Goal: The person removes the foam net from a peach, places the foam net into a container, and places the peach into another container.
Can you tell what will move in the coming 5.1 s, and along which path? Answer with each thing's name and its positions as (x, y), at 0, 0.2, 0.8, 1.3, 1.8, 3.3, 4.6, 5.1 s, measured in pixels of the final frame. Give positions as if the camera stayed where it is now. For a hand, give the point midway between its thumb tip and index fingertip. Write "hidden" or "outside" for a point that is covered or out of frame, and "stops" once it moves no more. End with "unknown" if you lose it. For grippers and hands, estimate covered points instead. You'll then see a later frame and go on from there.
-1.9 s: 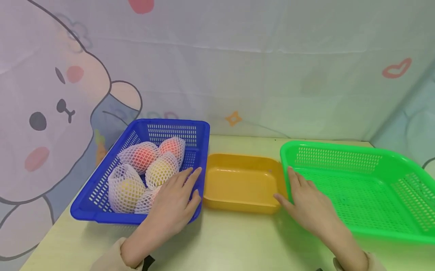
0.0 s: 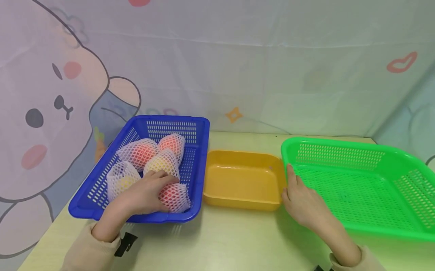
red and yellow peach: (169, 196) (169, 197) (170, 197) (170, 197) (171, 192) (171, 183) (170, 180) (170, 180)
white foam net: (173, 198) (174, 198) (174, 197) (174, 197) (175, 193) (175, 184) (174, 181) (173, 181)
left hand: (177, 192) (177, 192) (178, 194) (178, 192) (178, 187) (175, 179) (178, 176) (179, 175)

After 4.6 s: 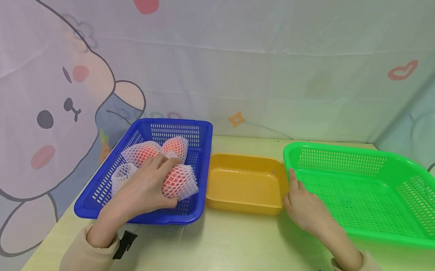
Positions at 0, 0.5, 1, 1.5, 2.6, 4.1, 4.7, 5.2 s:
red and yellow peach: (175, 182) (175, 181) (175, 178) (178, 177) (196, 188) (224, 194) (230, 200) (233, 203)
white foam net: (179, 182) (179, 182) (180, 178) (183, 177) (201, 188) (229, 194) (235, 201) (238, 203)
left hand: (181, 178) (182, 177) (182, 173) (184, 174) (203, 184) (227, 190) (232, 195) (234, 197)
right hand: (284, 177) (284, 177) (284, 177) (284, 177) (282, 178) (271, 184) (257, 197) (252, 202)

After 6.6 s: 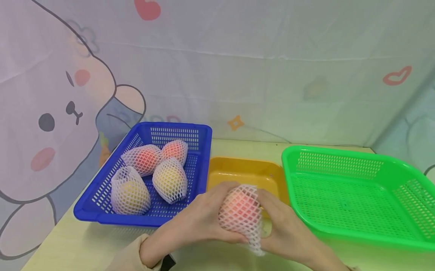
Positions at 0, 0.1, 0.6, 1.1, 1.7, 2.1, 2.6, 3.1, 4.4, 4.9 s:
red and yellow peach: (239, 209) (239, 209) (241, 211) (244, 209) (248, 209) (250, 208) (256, 207) (261, 206) (278, 195) (284, 194)
white foam net: (241, 213) (242, 214) (243, 215) (245, 214) (248, 213) (248, 213) (249, 210) (249, 207) (249, 194) (246, 193)
left hand: (241, 208) (241, 208) (243, 210) (241, 208) (240, 208) (239, 209) (235, 209) (232, 202) (226, 192) (224, 189)
right hand: (242, 212) (241, 212) (241, 214) (244, 213) (246, 211) (246, 212) (251, 209) (257, 206) (271, 191) (274, 191)

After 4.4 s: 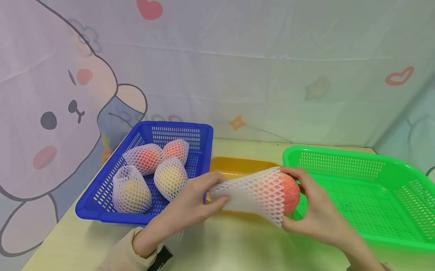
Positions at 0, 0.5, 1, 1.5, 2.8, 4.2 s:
red and yellow peach: (279, 194) (285, 193) (290, 195) (294, 197) (309, 192) (313, 196)
white foam net: (250, 193) (247, 192) (245, 192) (245, 191) (243, 172) (224, 172)
left hand: (227, 191) (225, 188) (223, 187) (223, 187) (234, 178) (231, 174)
right hand: (272, 191) (275, 190) (277, 193) (282, 196) (297, 191) (303, 192)

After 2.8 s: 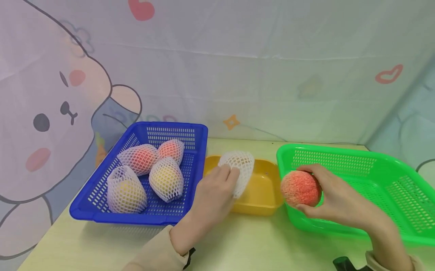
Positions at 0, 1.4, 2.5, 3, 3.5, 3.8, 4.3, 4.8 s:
red and yellow peach: (300, 189) (305, 193) (303, 200) (304, 200) (304, 200) (304, 200) (304, 202) (305, 204)
white foam net: (236, 170) (219, 173) (226, 176) (223, 183) stops
left hand: (228, 177) (226, 173) (228, 175) (237, 181) (239, 186) (237, 189) (236, 188) (240, 186)
right hand: (289, 188) (296, 189) (294, 198) (294, 198) (293, 199) (293, 199) (290, 192) (289, 191)

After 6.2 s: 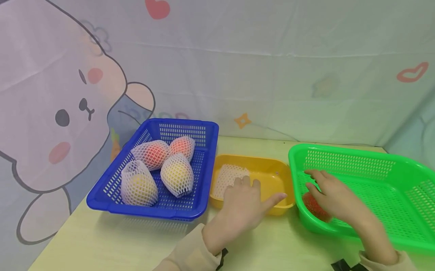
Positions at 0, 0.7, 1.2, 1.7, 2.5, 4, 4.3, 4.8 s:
left hand: (264, 185) (261, 183) (256, 176) (251, 194) (226, 198) (188, 180) (186, 178) (180, 169)
right hand: (297, 174) (288, 174) (286, 176) (287, 176) stops

